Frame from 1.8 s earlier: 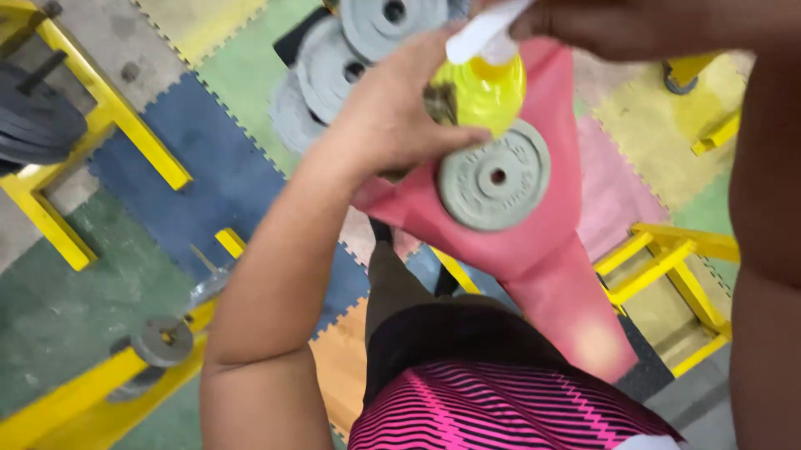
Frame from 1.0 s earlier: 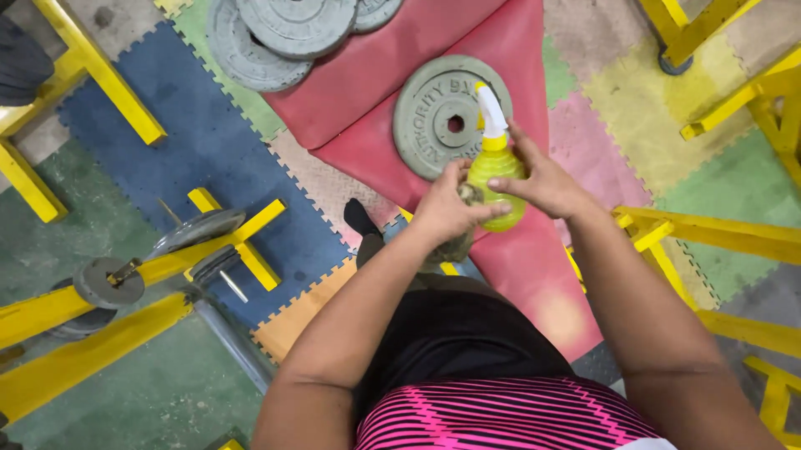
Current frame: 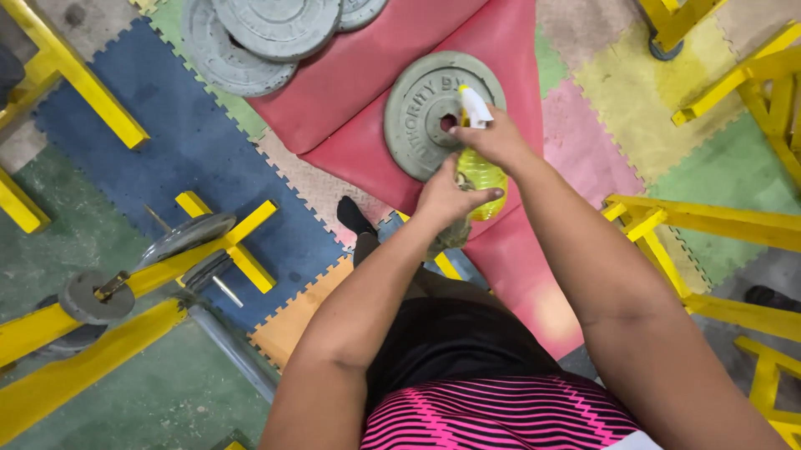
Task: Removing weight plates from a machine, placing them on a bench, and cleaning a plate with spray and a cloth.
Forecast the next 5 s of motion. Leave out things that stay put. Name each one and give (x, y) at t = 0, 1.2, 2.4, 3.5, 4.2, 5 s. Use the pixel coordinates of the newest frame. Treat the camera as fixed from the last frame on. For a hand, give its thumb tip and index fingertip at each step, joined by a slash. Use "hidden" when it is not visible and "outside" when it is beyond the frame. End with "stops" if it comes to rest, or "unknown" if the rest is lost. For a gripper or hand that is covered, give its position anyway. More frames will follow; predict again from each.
yellow spray bottle: (481, 165) (485, 166) (491, 9) (479, 34) stops
olive-yellow cloth: (453, 225) (465, 200) (435, 154) (429, 79) (413, 128) (460, 91)
left hand: (500, 193)/(461, 156) (492, 208)/(459, 151) (425, 144)/(416, 124) (410, 177)/(386, 97) (407, 176)/(386, 100) (411, 182)/(386, 99)
right hand: (455, 132)/(466, 117) (474, 199)/(493, 146) (476, 38)/outside (419, 129)/(417, 87) (422, 165)/(410, 136) (480, 122)/(465, 87)

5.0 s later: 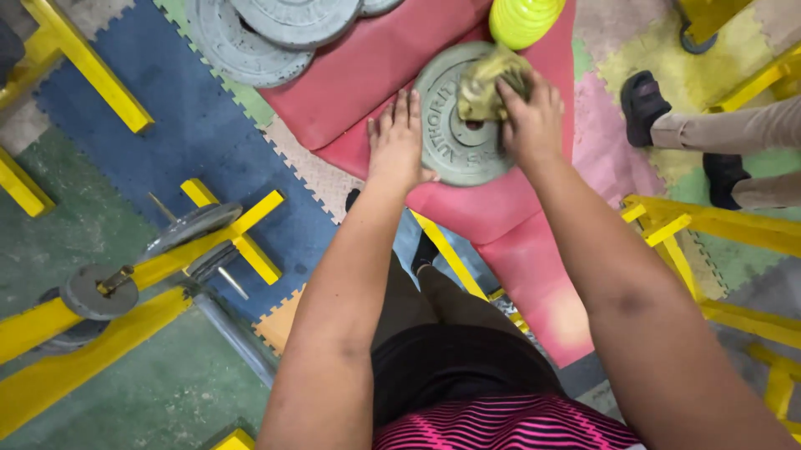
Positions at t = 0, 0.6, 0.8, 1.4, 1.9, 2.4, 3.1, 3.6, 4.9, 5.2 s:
olive-yellow cloth: (492, 85) (458, 65) (447, 90) (511, 135) (522, 138) (439, 151) (519, 91) (504, 76) (502, 159) (520, 141)
grey 10 lb weight plate: (472, 115) (472, 115) (472, 115) (472, 115) (472, 115) (472, 115) (472, 115) (472, 115) (470, 128) (466, 136)
left hand: (434, 182)/(411, 92) (433, 179)/(413, 90) (431, 177)/(413, 96) (436, 178)/(416, 90) (421, 170)/(448, 82) (426, 106)/(448, 44) (440, 72)/(446, 41) (447, 63)/(446, 37) (450, 64)/(473, 48) (438, 89)/(455, 60)
right hand: (512, 120)/(499, 81) (456, 117)/(456, 71) (447, 139)/(441, 105) (512, 174)/(509, 140) (518, 175)/(526, 137) (419, 184)/(439, 155) (490, 117)/(515, 90) (466, 109)/(497, 74) (482, 196)/(507, 166) (497, 170)/(521, 146)

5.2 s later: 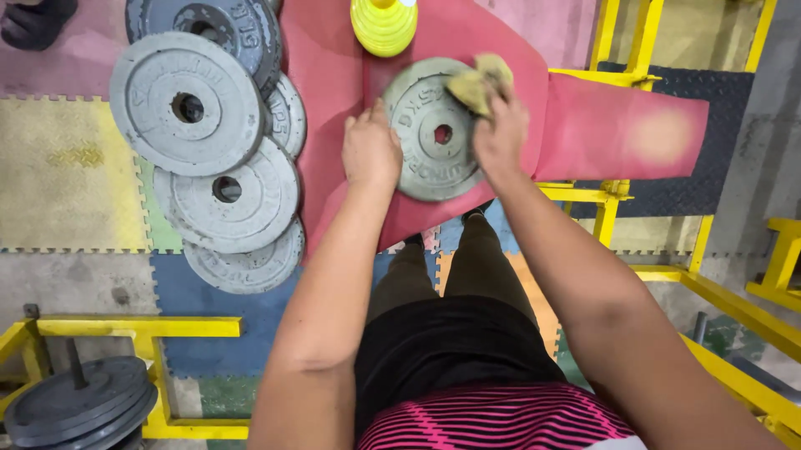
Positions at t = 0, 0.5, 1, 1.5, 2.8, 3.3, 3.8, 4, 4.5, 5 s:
olive-yellow cloth: (481, 85) (477, 79) (470, 71) (390, 183) (379, 143) (479, 167) (473, 107) (473, 103) (446, 193) (451, 167)
left hand: (389, 132)/(377, 100) (390, 132)/(375, 99) (387, 106)/(374, 101) (372, 104)/(360, 106) (392, 191)/(371, 160) (507, 215)/(488, 180) (451, 160)/(419, 128) (414, 154)/(372, 140) (387, 154)/(375, 139) (391, 165)/(375, 139)
right hand: (487, 123)/(486, 88) (495, 117)/(483, 80) (470, 112)/(473, 73) (406, 208)/(381, 182) (402, 186)/(382, 166) (522, 187)/(493, 177) (491, 151)/(473, 92) (498, 139)/(469, 96) (464, 226)/(442, 186) (468, 195)/(448, 170)

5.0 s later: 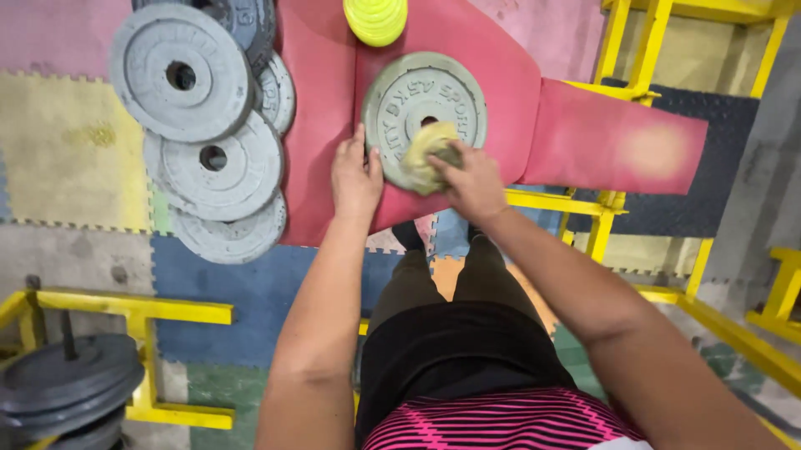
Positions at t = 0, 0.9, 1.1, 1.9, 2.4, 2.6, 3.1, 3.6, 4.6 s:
olive-yellow cloth: (432, 156) (409, 95) (427, 78) (413, 153) (401, 94) (421, 86) (416, 84) (420, 87) (387, 147)
left hand: (374, 150)/(359, 123) (375, 158)/(358, 125) (376, 160)/(357, 124) (366, 156)/(357, 124) (366, 159)/(357, 125) (368, 161)/(356, 127) (368, 159)/(356, 126) (368, 159)/(356, 125) (359, 162)/(358, 126)
right hand: (448, 186)/(429, 159) (430, 127)/(408, 104) (433, 106)/(420, 83) (431, 191)/(404, 170) (420, 127)/(399, 109) (437, 116)/(419, 95) (422, 113)/(409, 93) (415, 133)/(410, 112) (395, 187)/(375, 159)

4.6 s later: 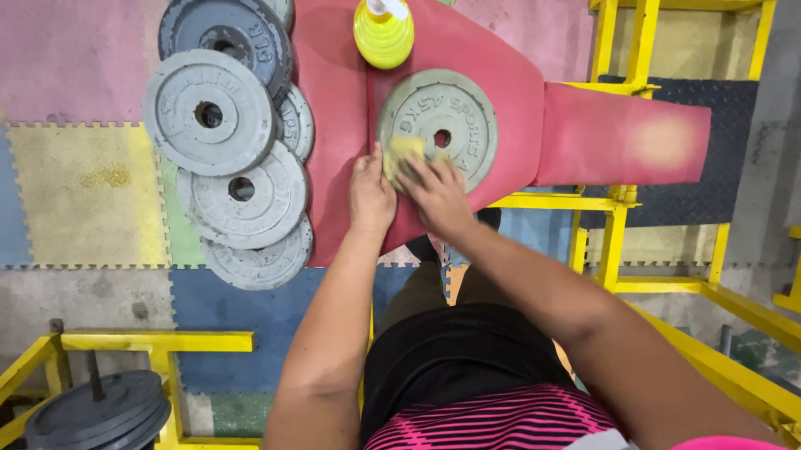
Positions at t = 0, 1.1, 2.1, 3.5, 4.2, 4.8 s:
olive-yellow cloth: (408, 160) (406, 108) (488, 115) (605, 90) (640, 76) (525, 102)
grey 10 lb weight plate: (439, 136) (439, 136) (440, 137) (560, 109) (565, 114) (456, 130)
left hand: (381, 177)/(377, 142) (381, 164)/(374, 141) (391, 147)/(366, 143) (586, 135)/(571, 109) (517, 153)/(520, 152) (417, 171)/(410, 169)
right hand: (418, 198)/(398, 172) (412, 154)/(397, 122) (492, 158)/(486, 111) (590, 89)/(582, 70) (625, 83)/(622, 62) (513, 107)/(502, 92)

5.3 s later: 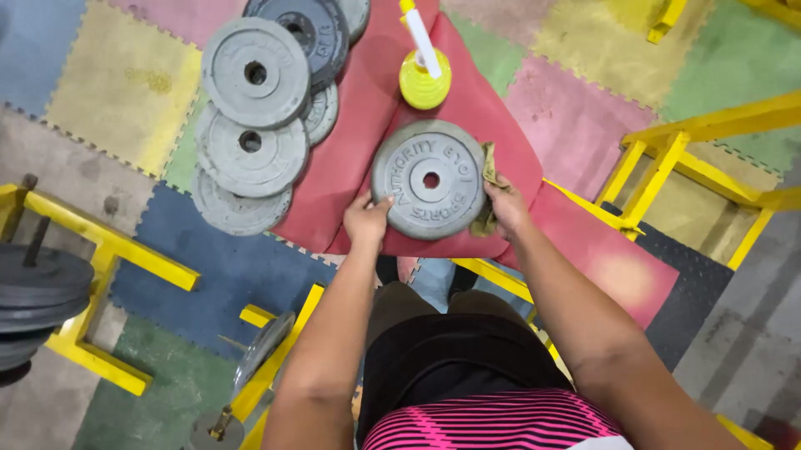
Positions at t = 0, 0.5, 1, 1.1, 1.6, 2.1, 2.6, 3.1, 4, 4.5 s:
yellow spray bottle: (424, 72) (424, 72) (424, 72) (424, 72) (424, 72) (424, 72) (424, 72) (424, 72) (431, 65) (437, 142)
olive-yellow cloth: (489, 188) (513, 146) (457, 146) (426, 144) (459, 150) (387, 152) (442, 230) (422, 214) (529, 190) (539, 191)
left hand: (391, 197)/(381, 188) (392, 199)/(372, 193) (373, 195)/(367, 190) (361, 189)/(373, 194) (364, 184)/(367, 189) (348, 186)/(363, 188) (350, 189)/(363, 186) (385, 189)/(362, 186) (462, 62)/(385, 33) (442, 118)/(398, 94)
right hand: (485, 181)/(479, 172) (519, 157)/(521, 140) (439, 171)/(436, 142) (414, 177)/(413, 144) (467, 185)/(455, 155) (386, 181)/(367, 153) (452, 258)/(432, 241) (416, 249)/(395, 229) (542, 181)/(538, 159) (552, 192)/(547, 168)

